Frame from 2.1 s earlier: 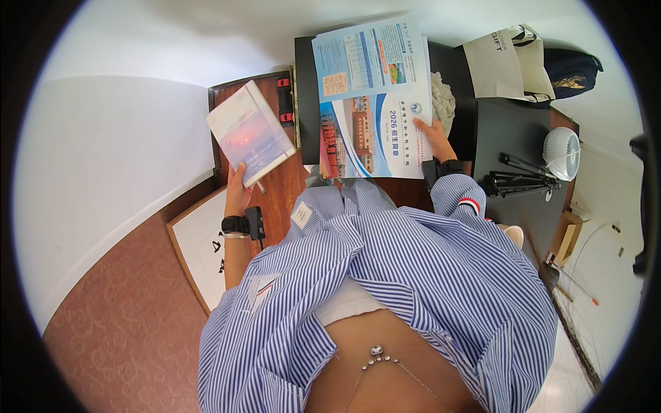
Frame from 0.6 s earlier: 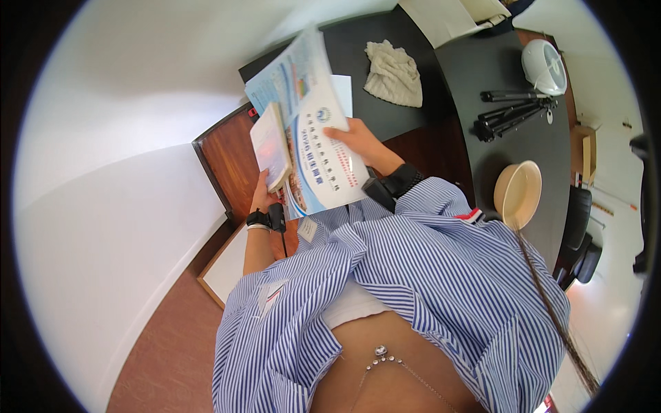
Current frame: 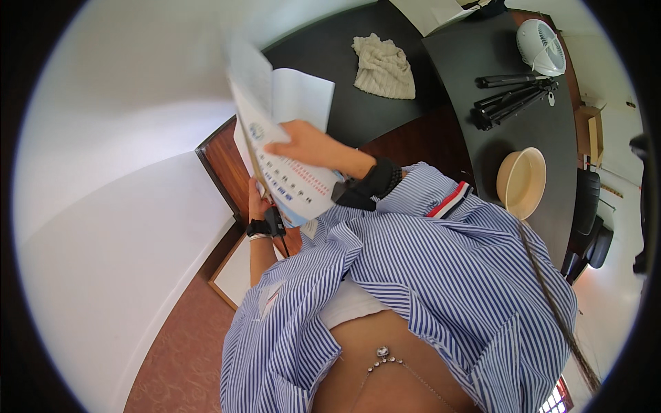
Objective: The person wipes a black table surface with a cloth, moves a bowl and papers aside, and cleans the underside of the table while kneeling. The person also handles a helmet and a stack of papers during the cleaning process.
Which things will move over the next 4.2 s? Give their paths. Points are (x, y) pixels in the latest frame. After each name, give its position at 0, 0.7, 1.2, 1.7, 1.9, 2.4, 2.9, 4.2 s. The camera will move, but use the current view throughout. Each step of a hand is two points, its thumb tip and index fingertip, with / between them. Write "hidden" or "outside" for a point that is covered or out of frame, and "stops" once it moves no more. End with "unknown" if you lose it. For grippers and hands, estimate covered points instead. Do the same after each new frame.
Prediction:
small book with pink and purple cover: (249, 153) (233, 160) (238, 133) (248, 165) (251, 164) (255, 162) (261, 159) (277, 145)
stack of blue brochures and white papers: (279, 139) (257, 143) (302, 139) (277, 131) (279, 129) (282, 129) (280, 130) (274, 116)
left hand: (253, 175)/(266, 174) (238, 186)/(251, 180) (240, 166)/(244, 156) (252, 185)/(249, 180) (256, 184)/(250, 179) (259, 184)/(255, 178) (264, 183)/(253, 173) (278, 159)/(271, 152)
right hand: (269, 147)/(271, 144) (276, 147)/(270, 139) (321, 134)/(317, 121) (316, 131)/(319, 130) (325, 135)/(340, 124) (323, 128)/(337, 128) (315, 127)/(317, 126) (315, 129)/(314, 117)

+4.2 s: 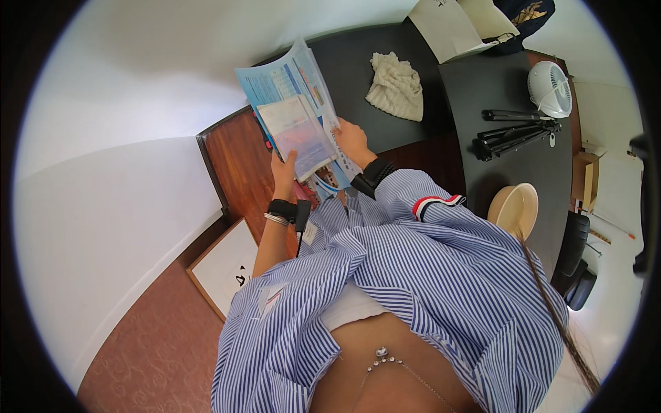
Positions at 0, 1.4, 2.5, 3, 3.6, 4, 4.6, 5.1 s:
stack of blue brochures and white papers: (299, 107) (278, 133) (276, 137) (309, 196) (335, 212) (336, 209) (333, 219) (336, 219)
off-white cleaning cloth: (396, 88) (396, 88) (396, 88) (396, 88) (396, 88) (387, 88) (327, 89) (342, 108)
left hand: (294, 150)/(287, 142) (280, 152)/(269, 142) (288, 182)/(280, 166) (245, 173)/(236, 161) (324, 212)/(328, 199) (321, 215)/(322, 203) (315, 229)/(316, 212) (320, 232)/(320, 214)
right hand: (335, 129)/(336, 118) (318, 159)/(311, 137) (297, 132)/(295, 124) (329, 187)/(327, 172) (348, 196)/(345, 188) (383, 96)/(389, 69) (328, 104)/(309, 86) (352, 116)/(330, 114)

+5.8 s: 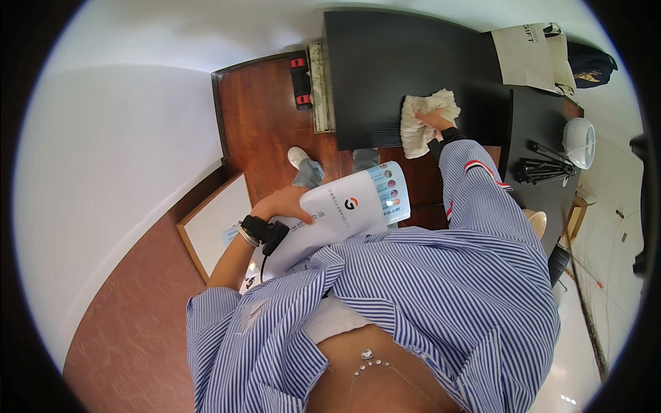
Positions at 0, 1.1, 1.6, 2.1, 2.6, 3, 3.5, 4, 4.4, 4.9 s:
stack of blue brochures and white papers: (330, 215) (334, 208) (331, 207) (331, 206) (331, 198) (332, 197) (334, 198) (337, 202) stops
off-white cleaning cloth: (427, 121) (418, 101) (440, 83) (367, 63) (417, 75) (460, 65) (409, 49) (348, 56) (361, 90) (374, 121)
left hand: (309, 222)/(311, 203) (313, 220)/(315, 197) (309, 218)/(312, 193) (310, 217)/(313, 189) (308, 210)/(313, 185) (310, 209)/(313, 183) (312, 212)/(315, 185) (313, 216)/(314, 190) (308, 212)/(312, 186) (311, 211)/(316, 188)
right hand: (413, 112)/(435, 104) (413, 116)/(411, 89) (431, 88)/(440, 67) (366, 78)/(348, 56) (418, 89)/(411, 63) (453, 66)/(467, 48) (399, 54)/(396, 29) (350, 68)/(323, 56) (365, 103)/(339, 104) (382, 135)/(358, 138)

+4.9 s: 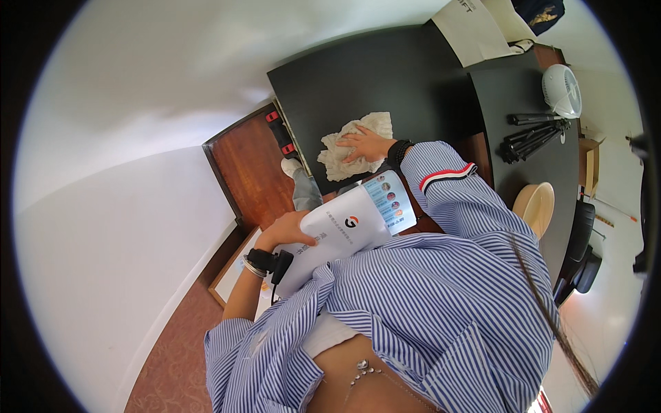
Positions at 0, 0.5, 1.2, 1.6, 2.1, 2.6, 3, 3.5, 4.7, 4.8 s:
stack of blue brochures and white papers: (337, 230) (335, 231) (334, 232) (334, 233) (332, 232) (334, 228) (337, 225) (338, 221) (316, 205) (314, 205)
off-white cleaning cloth: (355, 146) (390, 146) (432, 138) (374, 154) (383, 169) (416, 134) (390, 178) stops
left hand: (313, 244)/(315, 221) (314, 243)/(317, 222) (312, 240)/(315, 221) (313, 242)/(316, 223) (312, 237)/(319, 220) (314, 238)/(320, 220) (316, 235)/(322, 216) (323, 224)/(325, 211) (287, 195)/(290, 196) (286, 196)/(289, 197)
right hand: (368, 156)/(346, 165) (398, 156)/(376, 152) (418, 142)/(430, 126) (379, 174)/(363, 155) (389, 183)/(384, 165) (405, 137)/(403, 122) (384, 189)/(376, 166) (387, 177)/(382, 177) (378, 172)/(372, 134) (377, 172)/(371, 131)

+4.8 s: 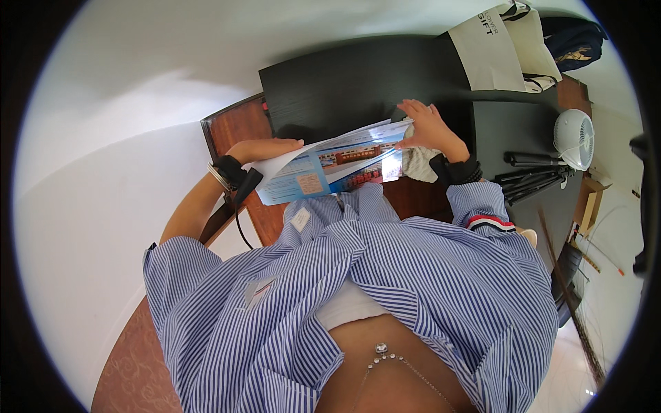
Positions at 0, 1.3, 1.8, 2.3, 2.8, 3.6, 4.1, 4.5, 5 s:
stack of blue brochures and white papers: (328, 164) (342, 132) (341, 135) (351, 142) (348, 141) (344, 138) (337, 118) (342, 87) (350, 149)
left hand: (305, 142)/(302, 151) (298, 183)/(298, 186) (311, 181)/(319, 183) (311, 170)/(326, 169) (312, 163)/(322, 168) (322, 170)/(323, 171) (317, 164)/(317, 165) (312, 144)/(309, 145) (307, 173)/(293, 147)
right hand: (399, 147)/(402, 107) (381, 107)/(378, 107) (372, 127)/(367, 129) (394, 139)/(387, 142) (387, 143)/(384, 149) (380, 144)/(379, 145) (385, 134)/(383, 132) (382, 128)/(384, 114) (386, 152)/(384, 140)

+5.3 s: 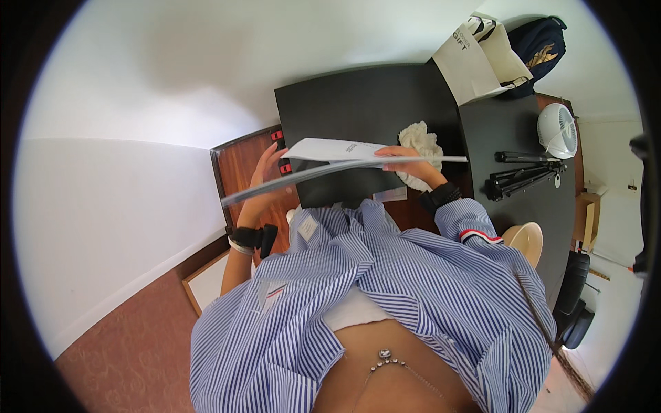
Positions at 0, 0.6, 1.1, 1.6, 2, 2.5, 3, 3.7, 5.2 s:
stack of blue brochures and white papers: (344, 163) (325, 108) (331, 139) (331, 138) (334, 139) (334, 140) (333, 139) (330, 135) (330, 127)
left hand: (292, 186)/(276, 144) (276, 109)/(274, 103) (288, 152)/(292, 152) (296, 178)/(296, 177) (299, 184)/(297, 168) (299, 182)/(300, 167) (300, 182)/(302, 170) (298, 182)/(301, 179) (310, 180)/(309, 182)
right hand: (385, 169)/(379, 155) (380, 119)/(375, 114) (366, 142)/(363, 141) (387, 143)/(377, 156) (397, 162)/(384, 171) (392, 191)/(383, 191) (390, 181)/(373, 177) (381, 182)/(376, 180) (380, 170)/(389, 152)

